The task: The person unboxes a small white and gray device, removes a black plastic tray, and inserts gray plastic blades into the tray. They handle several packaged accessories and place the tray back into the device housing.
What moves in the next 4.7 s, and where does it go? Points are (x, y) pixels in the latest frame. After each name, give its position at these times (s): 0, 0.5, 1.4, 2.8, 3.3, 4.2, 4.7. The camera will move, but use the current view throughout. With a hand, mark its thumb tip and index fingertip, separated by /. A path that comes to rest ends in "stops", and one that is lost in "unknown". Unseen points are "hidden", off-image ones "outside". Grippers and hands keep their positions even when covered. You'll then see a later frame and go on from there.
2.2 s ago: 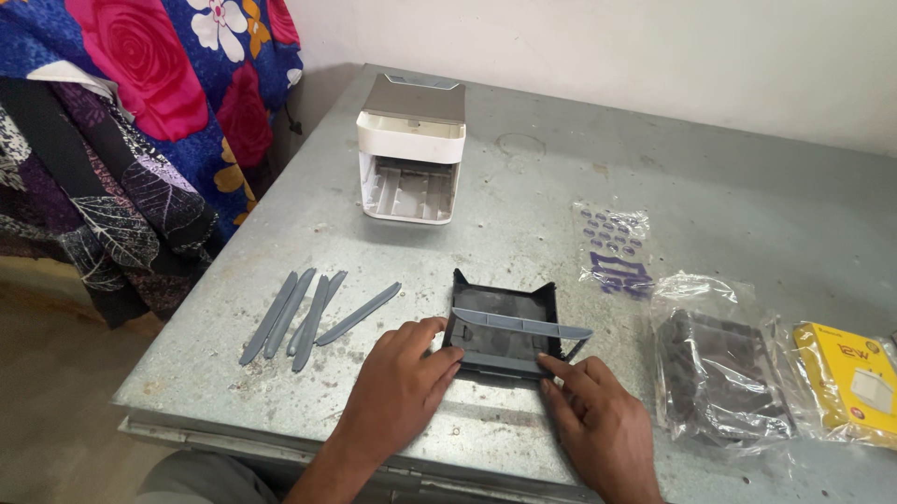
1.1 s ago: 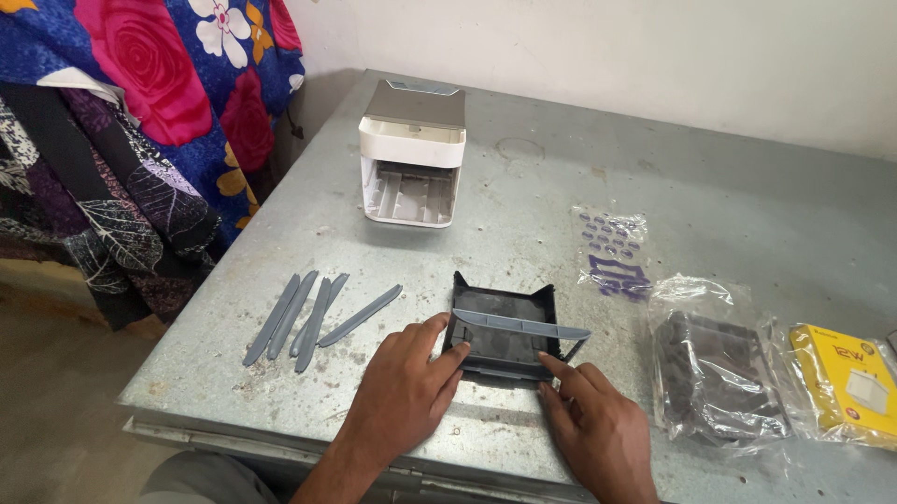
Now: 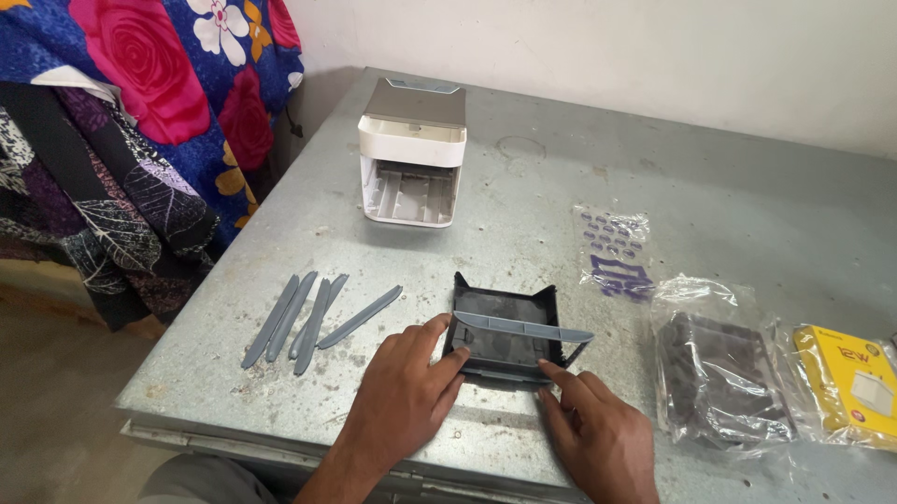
black plastic tray with gray frame: (505, 333) (505, 333) (504, 334) (501, 332) (505, 325) (514, 314) (511, 316)
left hand: (462, 382)/(464, 349) (465, 384)/(465, 350) (441, 367)/(442, 342) (432, 346)/(435, 333) (428, 345)/(436, 315) (418, 346)/(435, 318) (406, 353)/(440, 321)
right hand: (543, 398)/(545, 363) (540, 399)/(544, 360) (550, 400)/(552, 366) (574, 395)/(569, 343) (557, 399)/(580, 327) (565, 394)/(589, 323) (564, 398)/(581, 323)

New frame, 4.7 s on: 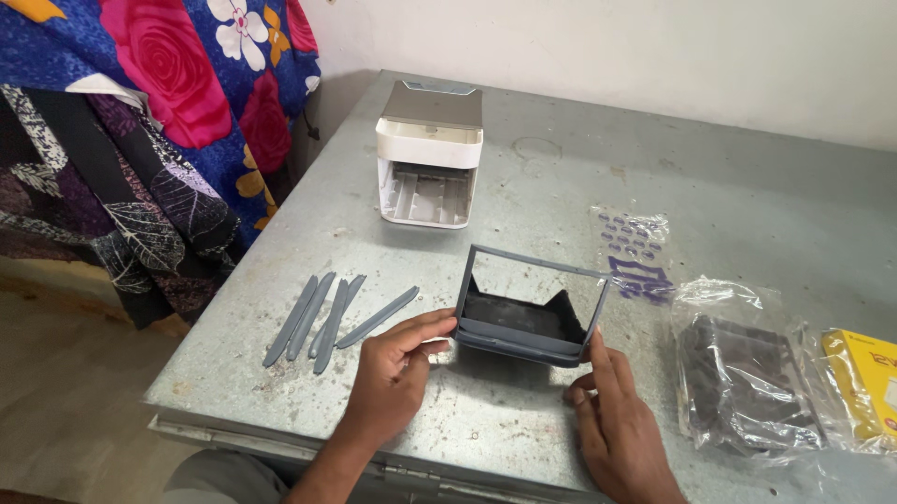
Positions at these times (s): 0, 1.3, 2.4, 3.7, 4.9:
left hand: (422, 352)/(455, 321) (466, 372)/(473, 334) (473, 371)/(472, 337) (477, 362)/(478, 330) (383, 347)/(361, 326)
right hand: (581, 399)/(598, 323) (557, 390)/(561, 343) (551, 387)/(554, 345) (558, 382)/(559, 342) (554, 389)/(557, 366)

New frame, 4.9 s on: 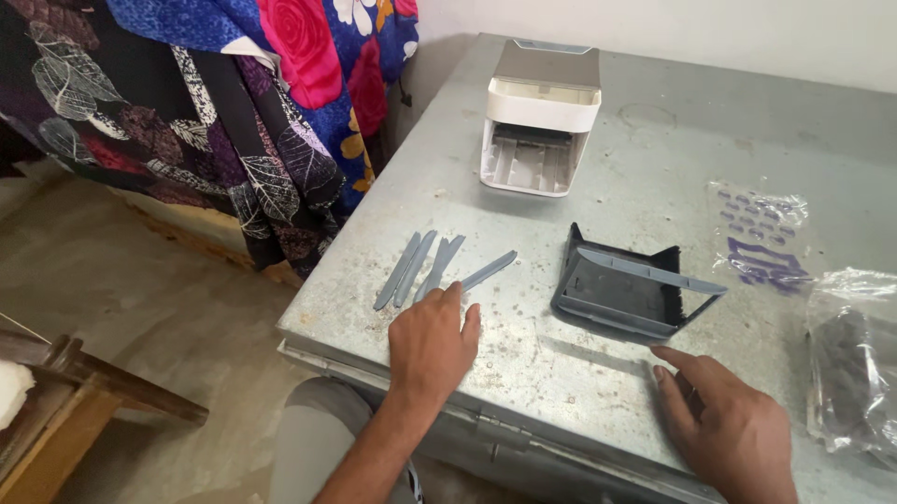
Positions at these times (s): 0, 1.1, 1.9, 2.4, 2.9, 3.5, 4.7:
black plastic tray with gray frame: (622, 288) (638, 299) (644, 309) (663, 310) (643, 298) (628, 284) (628, 284)
gray plastic blade: (482, 274) (586, 307) (554, 299) (576, 319) (593, 328) (597, 328) (608, 352)
left hand: (476, 309)/(455, 286) (547, 318)/(538, 319) (514, 309)/(517, 310) (532, 316)/(537, 321) (554, 302)/(562, 316) (558, 309)/(565, 315) (564, 334)/(583, 328)
right hand: (654, 374)/(660, 350) (690, 342)/(679, 310) (628, 347)/(616, 333) (625, 351)/(619, 330) (618, 350)/(617, 325) (631, 364)/(639, 330) (661, 361)/(664, 341)

